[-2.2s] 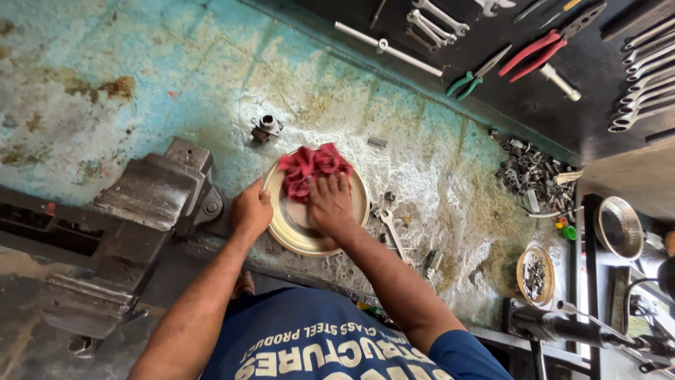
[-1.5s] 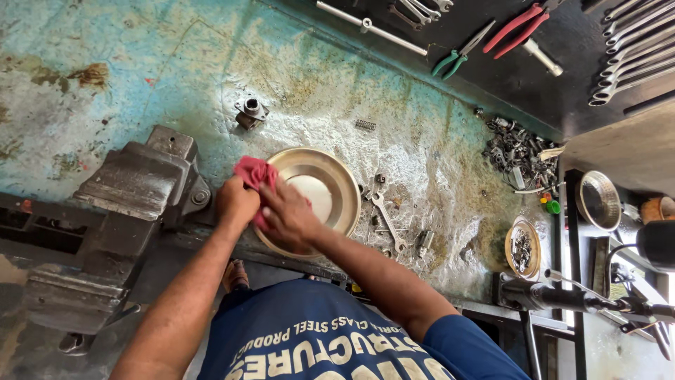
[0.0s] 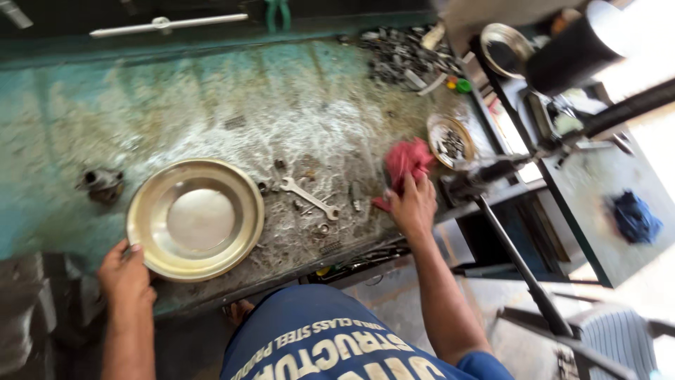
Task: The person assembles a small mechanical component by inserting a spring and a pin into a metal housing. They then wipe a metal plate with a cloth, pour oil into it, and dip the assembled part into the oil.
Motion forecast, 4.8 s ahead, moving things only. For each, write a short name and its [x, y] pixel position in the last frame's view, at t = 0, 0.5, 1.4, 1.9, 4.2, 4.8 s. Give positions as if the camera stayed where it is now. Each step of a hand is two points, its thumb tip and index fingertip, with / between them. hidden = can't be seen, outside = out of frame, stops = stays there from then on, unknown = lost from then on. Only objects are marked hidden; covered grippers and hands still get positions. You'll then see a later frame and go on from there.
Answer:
round brass-coloured plate: [196, 220] [172, 266] [220, 232] [211, 233] stops
left hand: [137, 232]/[130, 225] [112, 310]/[103, 303] [169, 258]/[158, 255] outside/[151, 353] outside outside
right hand: [389, 185]/[408, 170] [262, 233]/[254, 208] [304, 186]/[307, 165] [265, 231]/[270, 211] [326, 320]/[340, 298] [221, 302]/[218, 238]

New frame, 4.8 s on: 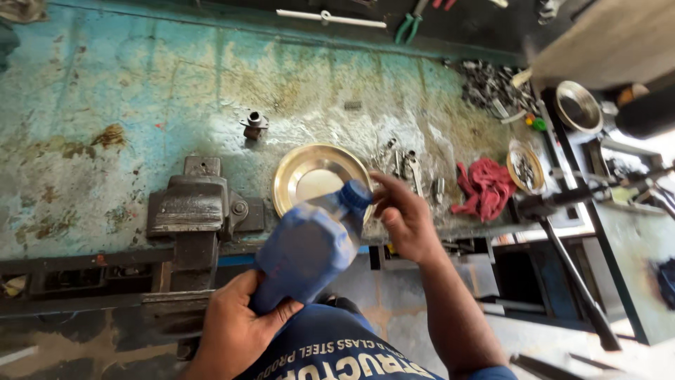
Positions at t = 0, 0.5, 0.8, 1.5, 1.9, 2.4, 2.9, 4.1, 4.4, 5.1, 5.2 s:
blue plastic oil can: [306, 251] [328, 241] [331, 241] [313, 231] [320, 227] [320, 227] [320, 229] [312, 229] [313, 223] [320, 213] [319, 213]
blue screw cap: [355, 195] [351, 201] [339, 208] hidden hidden hidden hidden [321, 174] [343, 152] [369, 155] [367, 154]
left hand: [302, 298]/[287, 275] [322, 276]/[297, 259] [325, 271]/[298, 269] [312, 256]/[286, 255] [314, 249]/[281, 222] [316, 235]/[284, 205] [318, 238]/[287, 207] [296, 257]/[252, 236] [298, 253]/[255, 234] [305, 243]/[268, 213] [302, 243]/[267, 211]
right hand: [384, 215]/[374, 174] [354, 210]/[337, 197] [331, 204]/[329, 203] [318, 198]/[306, 197] [327, 200]/[313, 193] [317, 195]/[309, 187] [315, 203]/[307, 198] [311, 166]/[322, 163] [352, 171]/[320, 143] [377, 165]/[353, 156] [380, 167]/[352, 148]

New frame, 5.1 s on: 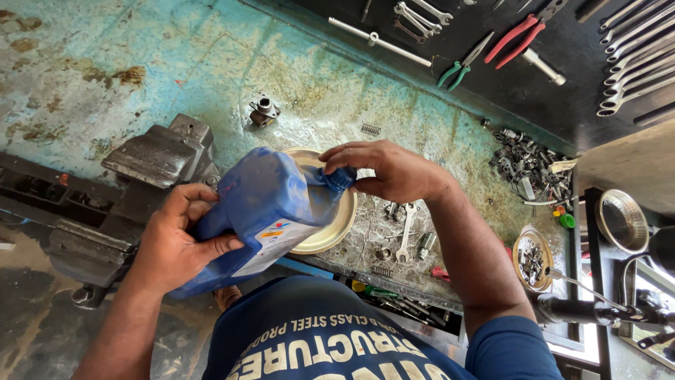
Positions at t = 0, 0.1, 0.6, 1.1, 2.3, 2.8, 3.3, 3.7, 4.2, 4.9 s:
round brass-coloured plate: [306, 202] [306, 202] [306, 202] [306, 202] [306, 202] [307, 202] [321, 205] stops
blue plastic oil can: [258, 214] [260, 213] [265, 211] [266, 207] [153, 12] [182, 29] [200, 40] [178, 44] stops
dark metal flanged housing: [264, 111] [264, 111] [264, 111] [264, 111] [264, 111] [264, 111] [264, 111] [271, 113] [268, 141] [306, 190]
left hand: [240, 241]/[217, 196] [238, 240]/[217, 194] [250, 237]/[230, 194] [255, 234]/[233, 188] [145, 43]/[83, 12] unknown
right hand: [346, 190]/[321, 171] [348, 193]/[325, 163] [357, 196]/[342, 159] [347, 192]/[361, 168] [322, 246]/[318, 225] [320, 259]/[320, 246] [328, 262]/[330, 242] [335, 218]/[338, 202] [307, 186]/[323, 185] [316, 166]/[313, 171]

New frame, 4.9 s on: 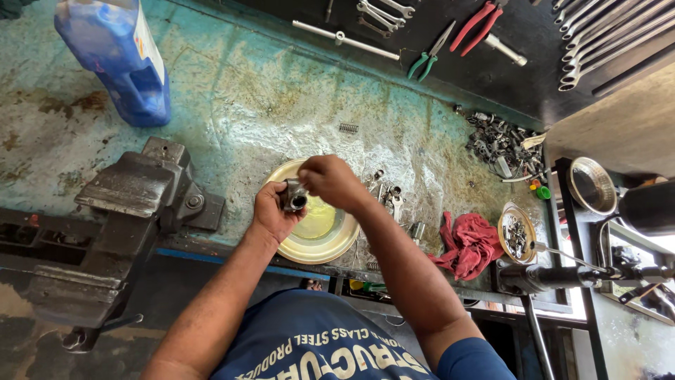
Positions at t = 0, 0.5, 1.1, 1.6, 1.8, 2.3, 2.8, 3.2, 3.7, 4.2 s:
dark metal flanged housing: [293, 196] [283, 201] [303, 201] [288, 210] [297, 210] [305, 206] [312, 201] [302, 213] stops
left hand: [285, 174]/[299, 174] [274, 172]/[290, 181] [309, 225]/[312, 184] [293, 231]/[294, 195] [301, 231]/[303, 196] [300, 209]/[308, 194] [299, 217]/[309, 189] [308, 227]/[299, 201] [307, 228]/[293, 199] [302, 232]/[292, 203]
right hand: [300, 171]/[298, 176] [306, 164]/[300, 181] [312, 161]/[313, 167] [299, 159]/[299, 181] [288, 176]/[300, 187] [333, 189]/[338, 194] [373, 197]/[372, 197] [384, 218]/[386, 213] [395, 203]/[399, 204] [387, 184]/[387, 184]

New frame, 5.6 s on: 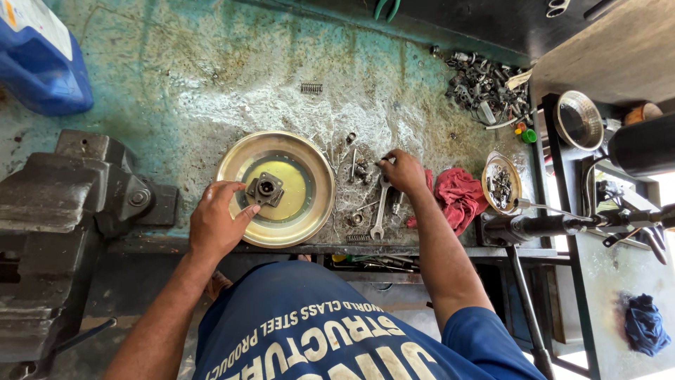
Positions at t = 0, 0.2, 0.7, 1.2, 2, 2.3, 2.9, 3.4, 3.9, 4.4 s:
small metal tappet body: hidden hidden hidden hidden hidden hidden [278, 213] [262, 202] [271, 206] [280, 211]
left hand: [256, 208]/[241, 187] [257, 208]/[243, 187] [259, 209]/[243, 187] [261, 207]/[245, 186] [258, 207]/[241, 186] [271, 207]/[256, 180] [285, 216]/[285, 203] [268, 197]/[270, 197] [263, 208]/[269, 211] [290, 212]/[287, 205]
right hand: [376, 160]/[385, 153] [369, 164]/[375, 158] [370, 200]/[373, 195] [386, 172]/[383, 172] [289, 199]/[287, 183] [297, 194]/[291, 180] [298, 200]/[305, 191] [313, 195]/[314, 193] [295, 203]/[302, 203] [302, 193]/[306, 193]

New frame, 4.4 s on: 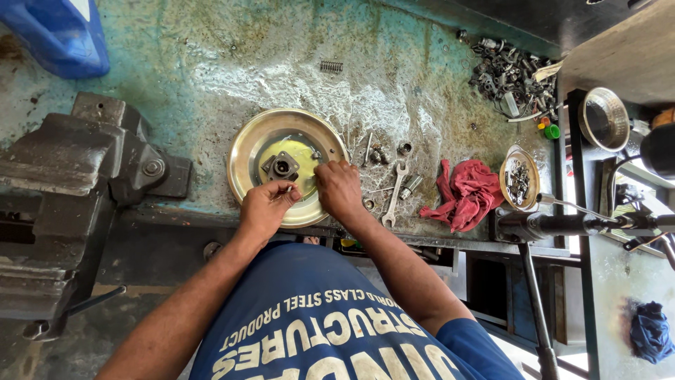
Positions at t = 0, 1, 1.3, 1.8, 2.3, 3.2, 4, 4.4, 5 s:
small metal tappet body: [292, 191] [287, 201] [293, 202] [279, 200] [281, 201] [287, 195] [271, 195] [273, 186] [284, 170]
small steel pin: hidden [312, 170] [295, 196] [315, 185] [297, 193] hidden hidden hidden [289, 171]
left hand: [302, 193]/[299, 185] [293, 205]/[297, 192] [295, 204]/[302, 196] [281, 200]/[289, 194] [278, 194]/[289, 190] [290, 195]/[290, 187] [270, 194]/[272, 183] [269, 183]/[273, 176] [282, 168]/[280, 164]
right hand: [315, 174]/[318, 175] [309, 174]/[307, 171] [300, 200]/[297, 196] [315, 182]/[314, 177] [301, 194]/[301, 191] [306, 174]/[312, 171] [321, 177]/[315, 156] [306, 176]/[310, 176] [294, 176]/[293, 170]

